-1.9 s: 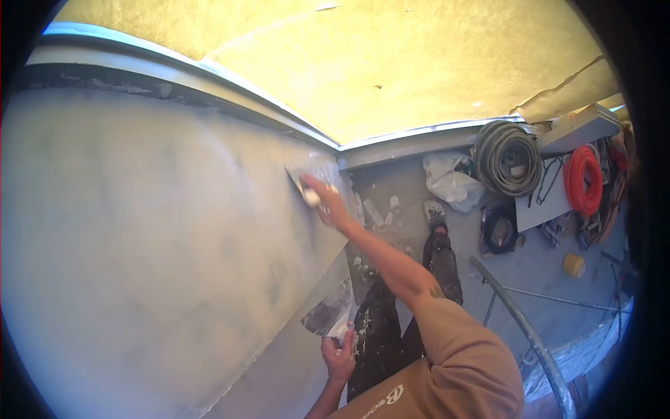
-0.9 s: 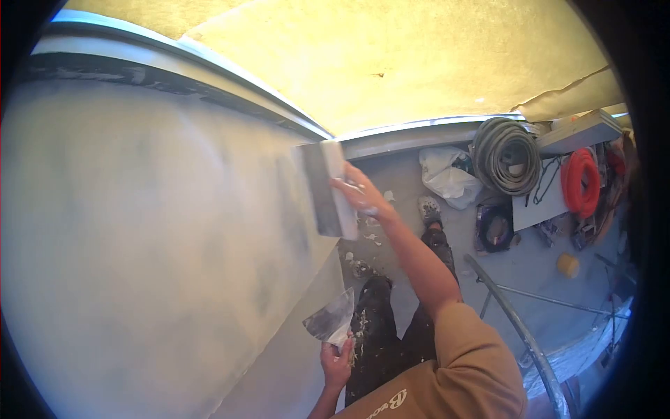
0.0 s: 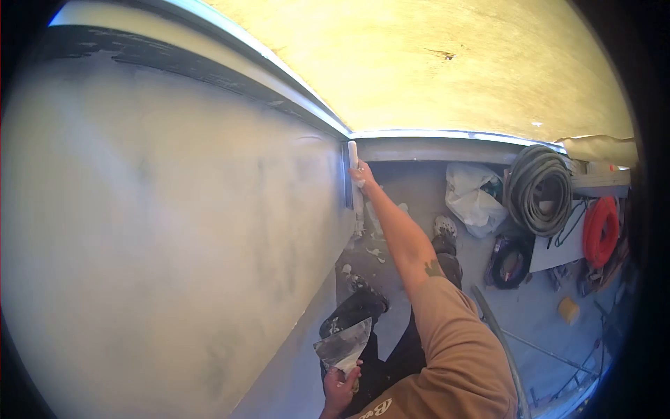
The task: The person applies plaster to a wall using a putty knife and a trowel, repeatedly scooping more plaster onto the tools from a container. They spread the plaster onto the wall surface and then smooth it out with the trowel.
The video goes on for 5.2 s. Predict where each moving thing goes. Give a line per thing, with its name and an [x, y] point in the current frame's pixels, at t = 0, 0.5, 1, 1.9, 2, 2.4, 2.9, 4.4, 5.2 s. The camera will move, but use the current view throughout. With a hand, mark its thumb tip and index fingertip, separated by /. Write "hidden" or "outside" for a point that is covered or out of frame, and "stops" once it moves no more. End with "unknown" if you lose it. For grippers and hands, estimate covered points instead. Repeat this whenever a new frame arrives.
wide rectangular plastering trowel: [351, 171] [340, 168] [296, 170] hidden hidden hidden hidden [340, 172] [352, 171]
triangular metal putty knife: [344, 348] [343, 357] outside outside outside hidden hidden [354, 378] [357, 377]
left hand: [358, 367]/[353, 358] [356, 378]/[353, 368] outside outside outside unknown
right hand: [348, 167]/[350, 158] [335, 163]/[337, 151] [282, 160]/[283, 133] unknown

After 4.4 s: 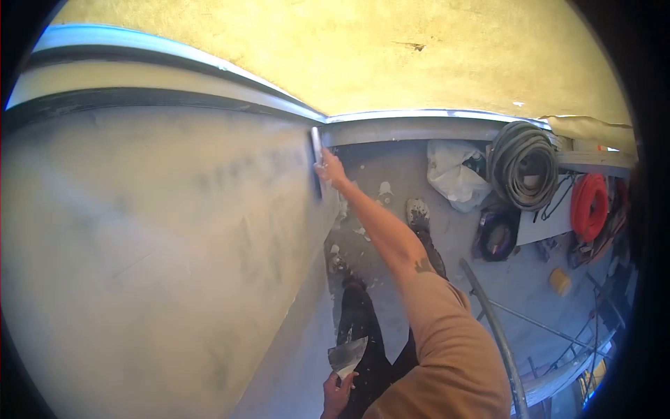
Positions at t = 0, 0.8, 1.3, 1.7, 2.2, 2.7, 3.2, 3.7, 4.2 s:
wide rectangular plastering trowel: [316, 159] [329, 156] [296, 178] [144, 317] hidden hidden [145, 105] [216, 305] [251, 127]
triangular metal putty knife: [347, 358] [349, 357] [339, 376] [313, 397] outside outside outside outside outside
left hand: [351, 372]/[351, 367] [352, 372]/[354, 369] [341, 396]/[341, 389] [318, 411]/[316, 403] outside outside outside outside outside
right hand: [319, 163]/[322, 149] [327, 157]/[330, 141] [289, 179]/[301, 149] [116, 316]/[120, 259] unknown

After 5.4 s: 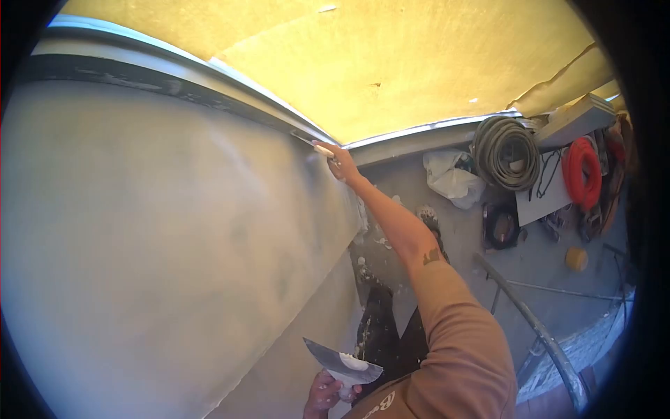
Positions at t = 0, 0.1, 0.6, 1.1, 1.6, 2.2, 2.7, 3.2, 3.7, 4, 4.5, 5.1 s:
wide rectangular plastering trowel: [313, 145] [313, 146] [353, 271] [310, 189] [348, 272] [320, 266] [270, 235] [258, 206] [342, 264] [286, 160] [337, 309] [531, 303]
triangular metal putty knife: [343, 368] [346, 369] [345, 363] [344, 360] [351, 359] outside outside outside outside outside outside [363, 384]
left hand: [336, 380]/[346, 361] [340, 383]/[350, 364] [335, 377]/[347, 361] [339, 370]/[347, 358] [343, 371]/[354, 359] outside outside unknown
right hand: [331, 157]/[318, 139] [328, 159]/[314, 142] [358, 270]/[349, 260] [325, 194]/[313, 181] [357, 274]/[347, 264] [312, 265]/[311, 240] [296, 255]/[279, 221] [293, 222]/[266, 201] [357, 270]/[334, 256] [312, 170]/[292, 152] [346, 309]/[335, 300] [536, 334]/[548, 286]

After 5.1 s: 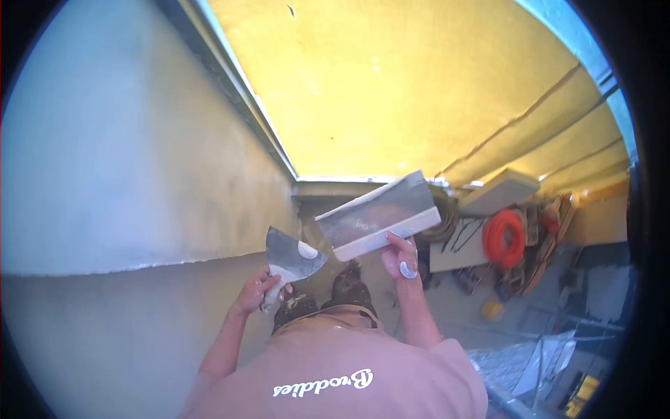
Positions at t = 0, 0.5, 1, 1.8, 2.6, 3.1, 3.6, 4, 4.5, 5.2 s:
wide rectangular plastering trowel: [379, 217] [416, 217] [386, 297] outside outside outside outside outside outside outside
triangular metal putty knife: [290, 261] [316, 219] [334, 276] outside outside outside outside outside outside outside
left hand: [278, 272]/[284, 269] [300, 239]/[310, 235] [308, 292]/[324, 280] outside outside outside outside outside outside outside
right hand: [385, 234]/[391, 214] [412, 234]/[413, 210] [400, 300]/[399, 287] outside outside outside outside outside outside outside

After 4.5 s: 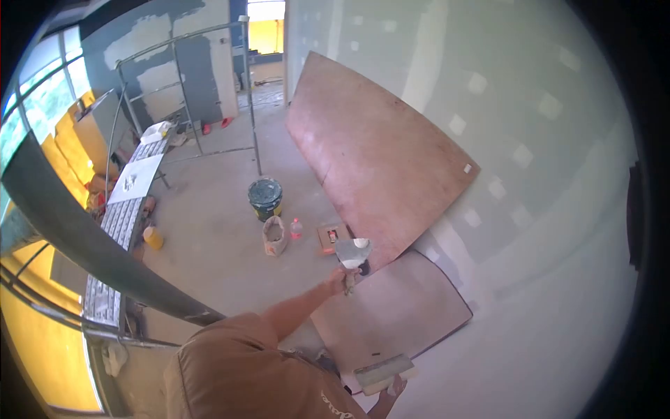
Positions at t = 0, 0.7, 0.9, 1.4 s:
wide rectangular plastering trowel: [384, 374] [393, 292] [365, 243] [321, 144]
triangular metal putty knife: [353, 255] [282, 224] [268, 201] [262, 126]
left hand: [357, 268]/[357, 262] [287, 233]/[285, 229] [273, 211]/[270, 207] [270, 132]/[266, 130]
right hand: [396, 371]/[403, 365] [402, 285]/[406, 281] [375, 236]/[377, 235] [331, 137]/[329, 140]

